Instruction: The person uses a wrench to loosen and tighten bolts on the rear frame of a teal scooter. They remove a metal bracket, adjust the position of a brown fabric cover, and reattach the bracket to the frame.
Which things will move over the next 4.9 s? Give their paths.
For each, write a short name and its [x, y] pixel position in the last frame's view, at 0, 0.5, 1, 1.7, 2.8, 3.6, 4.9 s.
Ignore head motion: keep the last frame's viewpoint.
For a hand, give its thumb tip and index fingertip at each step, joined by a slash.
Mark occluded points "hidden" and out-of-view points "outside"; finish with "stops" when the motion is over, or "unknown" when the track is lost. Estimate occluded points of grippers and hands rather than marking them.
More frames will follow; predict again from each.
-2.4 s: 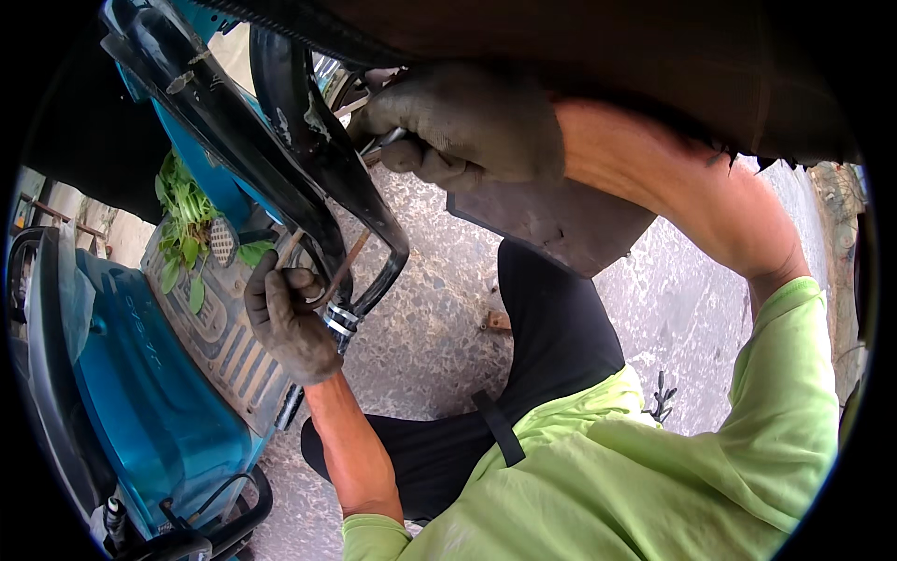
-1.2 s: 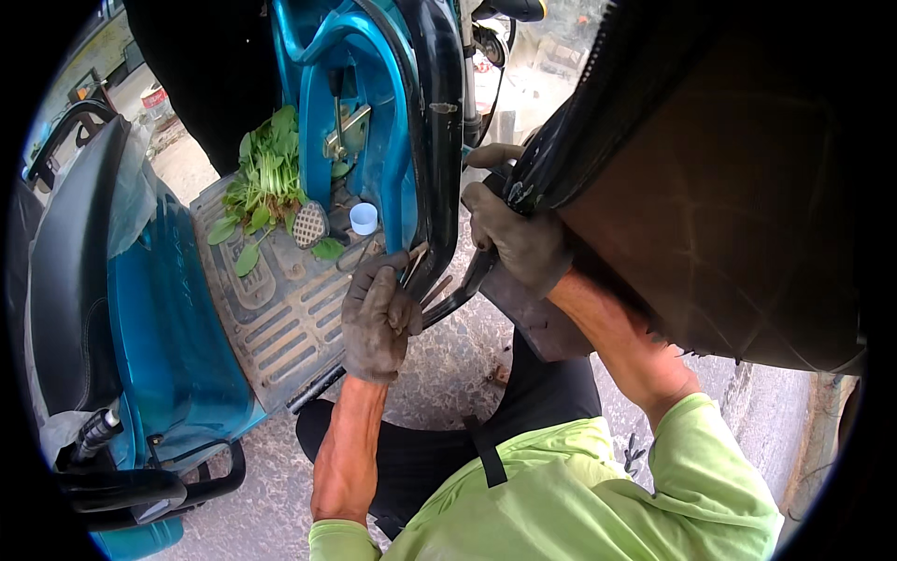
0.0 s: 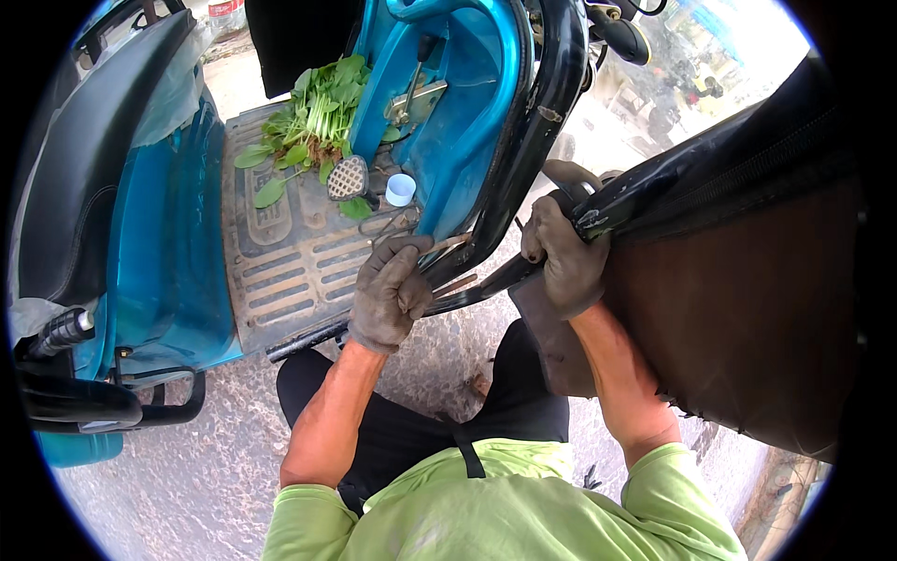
rusty metal U-bolt: [439, 266] [438, 269] [448, 230] [443, 245] [446, 233] [441, 246] [450, 236]
brown fabric cover: [722, 316] [722, 307] [718, 308] [749, 231] [740, 284] [735, 310] [757, 276]
bent black canopy frame tube: [577, 227] [577, 222] [584, 216] [581, 191] [595, 211] [595, 225] [588, 206]
left hand: [407, 247]/[425, 243] [413, 252]/[428, 246] [441, 220]/[435, 217] [446, 245]/[442, 233] [432, 226]/[434, 221] [421, 254]/[429, 244] [443, 245]/[442, 236]
right hand: [538, 198]/[543, 168] [530, 202]/[538, 166] [537, 203]/[543, 162] [536, 188]/[539, 157] [550, 196]/[545, 185] [543, 211]/[548, 168] [547, 200]/[555, 223]

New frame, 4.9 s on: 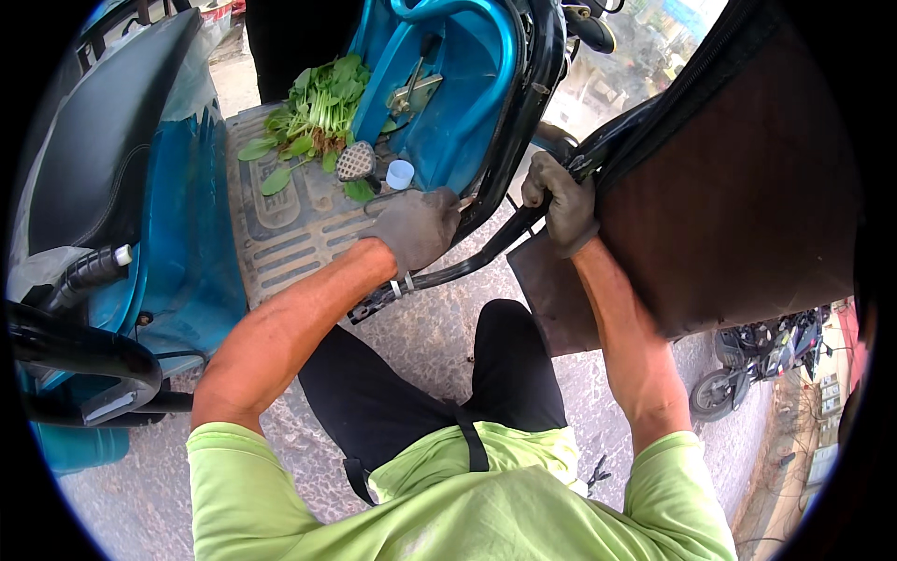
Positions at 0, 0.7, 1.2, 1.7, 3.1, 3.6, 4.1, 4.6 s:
rusty metal U-bolt: [458, 205] [442, 194] [426, 209] [433, 211] [410, 255] [409, 248] [461, 57] [475, 13]
brown fabric cover: [722, 210] [713, 211] [721, 201] [725, 200] [720, 204] [737, 193] stops
left hand: [453, 211]/[451, 206] [415, 154]/[444, 179] [390, 186]/[424, 186] [401, 198]/[418, 195] [400, 242]/[400, 234] [386, 218]/[398, 214] [416, 7]/[441, 5] outside
right hand: [542, 166]/[550, 184] [539, 166]/[538, 169] [540, 165]/[544, 181] [542, 164]/[551, 182] [547, 160]/[539, 145] [540, 162]/[536, 149] stops

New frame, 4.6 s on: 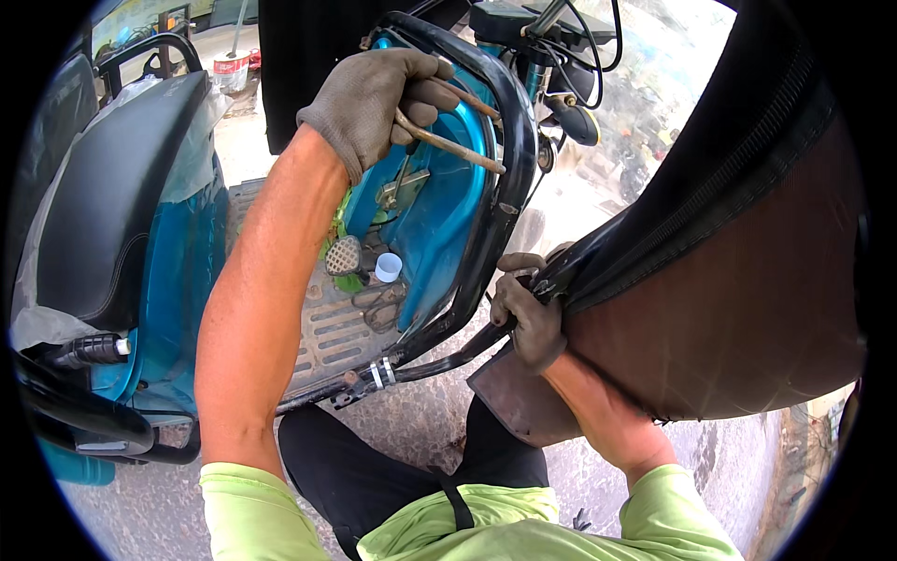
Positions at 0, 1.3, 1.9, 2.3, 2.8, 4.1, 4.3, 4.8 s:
rusty metal U-bolt: [446, 122] [498, 214] [494, 178] [528, 209] [538, 200] [533, 204] [537, 207] [540, 209]
brown fabric cover: [715, 288] [713, 294] [708, 300] [702, 302] [740, 315] [743, 320] [741, 315] [733, 307]
bent black canopy frame tube: [541, 288] [544, 286] [544, 282] [539, 285] [553, 273] [555, 275] [570, 265] [572, 262]
small silver metal bracket plate: hidden hidden hidden hidden [588, 282] [604, 167] stops
left hand: [424, 65]/[448, 79] [500, 136]/[480, 119] [502, 192]/[477, 153] [525, 172]/[486, 138] [539, 165]/[498, 139] [557, 237]/[492, 150] [552, 271]/[488, 150] [575, 280]/[501, 163]
right hand: [504, 279]/[504, 262] [504, 276]/[501, 262] [502, 278]/[500, 263] [486, 290]/[492, 278] [615, 275]/[579, 252] [666, 191]/[597, 151] [664, 190]/[595, 151] [664, 188]/[603, 146]

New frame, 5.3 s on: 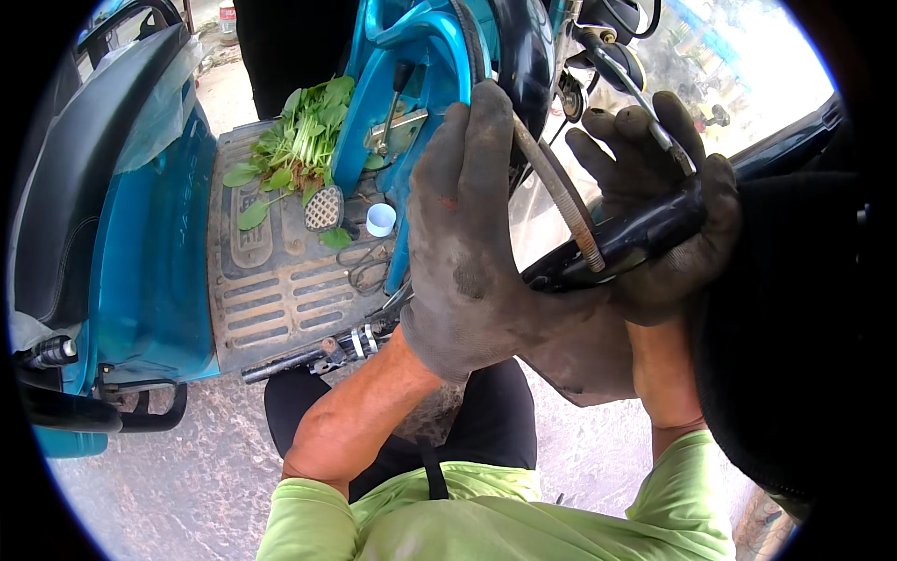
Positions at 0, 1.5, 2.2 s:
rusty metal U-bolt: [552, 182] [521, 159] [513, 156]
brown fabric cover: [771, 358] [748, 322] [748, 322]
bent black canopy frame tube: [596, 257] [562, 220] [549, 217]
small silver metal bracket plate: [653, 119] [641, 224] hidden
left hand: [569, 270]/[483, 94] [549, 264]/[496, 92] [543, 263]/[478, 88]
right hand: [728, 175]/[658, 98] [614, 258]/[601, 238] [549, 374]/[546, 371]

